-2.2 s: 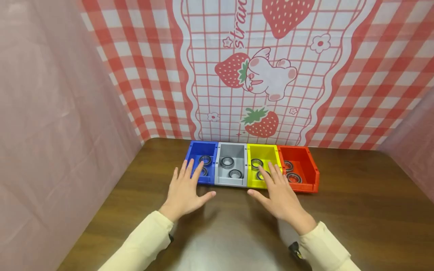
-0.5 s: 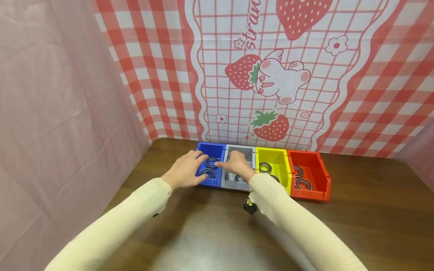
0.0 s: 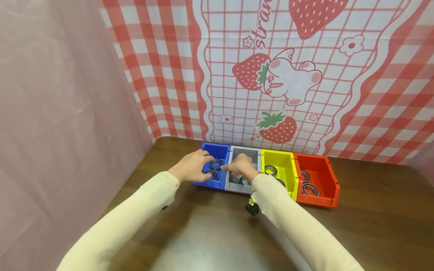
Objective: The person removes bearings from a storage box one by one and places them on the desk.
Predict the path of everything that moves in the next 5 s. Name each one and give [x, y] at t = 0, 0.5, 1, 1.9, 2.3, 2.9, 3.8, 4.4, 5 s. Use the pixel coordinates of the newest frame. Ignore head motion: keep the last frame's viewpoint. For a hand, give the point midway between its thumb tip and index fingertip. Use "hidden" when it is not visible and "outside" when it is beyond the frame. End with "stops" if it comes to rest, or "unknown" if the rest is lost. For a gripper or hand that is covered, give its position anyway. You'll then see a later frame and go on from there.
black and silver ball bearing: [212, 175] hidden hidden hidden [215, 170] [211, 176] [198, 197] stops
left hand: [217, 167] [222, 169] [220, 174] [223, 169] [221, 168] [220, 175] [208, 197] stops

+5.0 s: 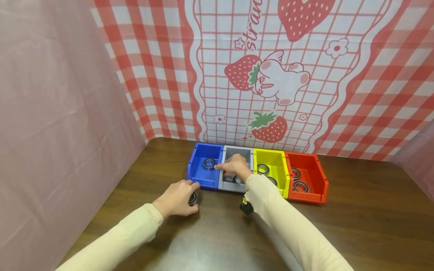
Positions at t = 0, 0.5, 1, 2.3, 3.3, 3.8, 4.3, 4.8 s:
black and silver ball bearing: [210, 163] [210, 163] [210, 163] [214, 163] [215, 164] [209, 171] [202, 181] [192, 193]
left hand: [202, 197] [211, 168] [216, 161] [219, 163] [220, 165] [215, 175] [209, 184] [200, 195]

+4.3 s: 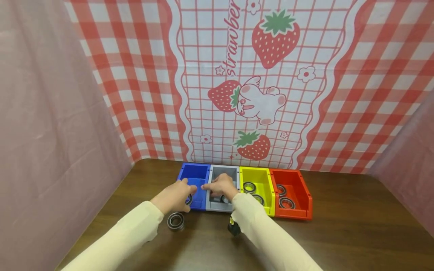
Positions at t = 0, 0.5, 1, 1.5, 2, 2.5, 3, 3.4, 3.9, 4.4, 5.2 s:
black and silver ball bearing: [188, 199] [178, 212] [174, 231] [172, 240] [171, 241] [172, 243] stops
left hand: [196, 202] [186, 213] [182, 232] [179, 240] [179, 242] [179, 245] [193, 227] [215, 199] [234, 189] [236, 195] [235, 196]
right hand: [211, 187] [211, 186] [210, 186] [209, 187] [212, 183] [227, 173] [244, 185] [243, 188] stops

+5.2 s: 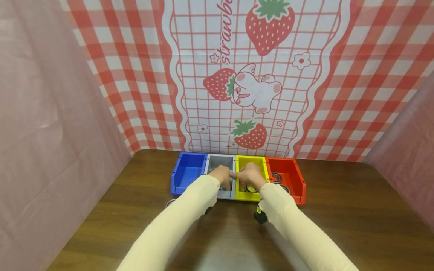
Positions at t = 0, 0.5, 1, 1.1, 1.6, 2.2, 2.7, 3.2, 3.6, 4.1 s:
black and silver ball bearing: hidden hidden [230, 180] [229, 180] [222, 181] [213, 189] [207, 202] [199, 208] stops
left hand: [231, 185] [231, 184] [233, 184] [234, 184] [232, 181] [223, 188] [217, 203] [210, 209] stops

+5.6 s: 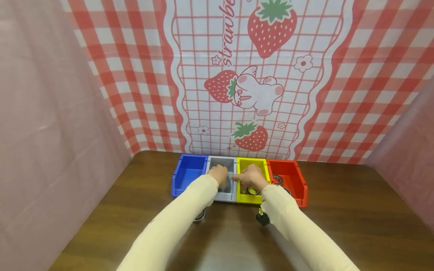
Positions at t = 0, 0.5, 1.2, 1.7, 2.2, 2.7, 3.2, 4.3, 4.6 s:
black and silver ball bearing: hidden hidden hidden hidden hidden [215, 192] [204, 214] [194, 234] [195, 236]
left hand: [227, 178] [229, 175] [230, 174] [235, 173] [234, 174] [224, 192] [215, 215] [203, 237] [205, 237]

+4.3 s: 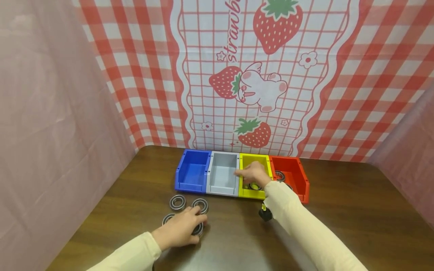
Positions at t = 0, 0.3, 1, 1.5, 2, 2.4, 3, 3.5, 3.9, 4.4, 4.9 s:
black and silver ball bearing: [256, 186] [256, 186] [256, 186] [256, 186] [252, 185] hidden hidden hidden [251, 194] [250, 208] [248, 215]
left hand: [206, 230] [208, 230] [235, 167] [245, 172] [244, 171] [245, 175] stops
right hand: [243, 176] [242, 176] [253, 175] [254, 181] [253, 184] [254, 186] [253, 184] [251, 180] [252, 193] [250, 211] [249, 219]

